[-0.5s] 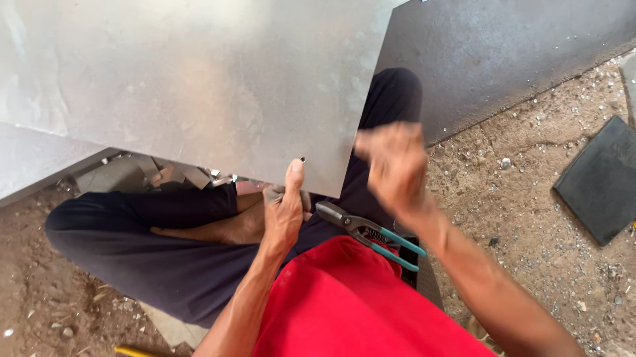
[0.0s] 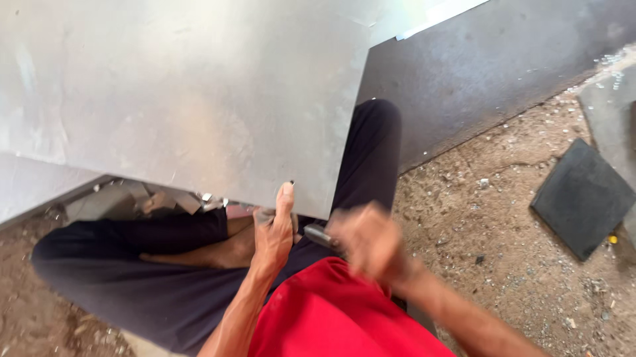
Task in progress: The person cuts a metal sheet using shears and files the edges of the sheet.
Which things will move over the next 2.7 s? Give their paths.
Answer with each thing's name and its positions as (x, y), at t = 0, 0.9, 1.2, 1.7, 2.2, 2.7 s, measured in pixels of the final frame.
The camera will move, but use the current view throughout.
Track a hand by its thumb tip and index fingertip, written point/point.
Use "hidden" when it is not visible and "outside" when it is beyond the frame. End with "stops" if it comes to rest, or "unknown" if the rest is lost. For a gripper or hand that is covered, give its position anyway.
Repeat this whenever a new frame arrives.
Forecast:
large silver metal sheet: (179, 89) (178, 94) (195, 96) (231, 77) (228, 86) (272, 77)
teal-handled metal shears: (326, 238) (326, 238) (326, 238) (326, 238) (326, 238) (367, 259)
small dark sandpaper piece: hidden hidden (393, 211) (393, 176) (383, 197) (374, 194)
left hand: (289, 185)/(295, 220) (297, 191)/(305, 210) (241, 183)/(245, 188) (290, 155)/(293, 178) (291, 159)/(291, 167) (307, 154)/(308, 155)
right hand: (345, 227)/(339, 228) (359, 194)/(346, 195) (387, 207)/(397, 199) (388, 179)/(391, 173) (386, 187)/(389, 181) (384, 285)/(380, 271)

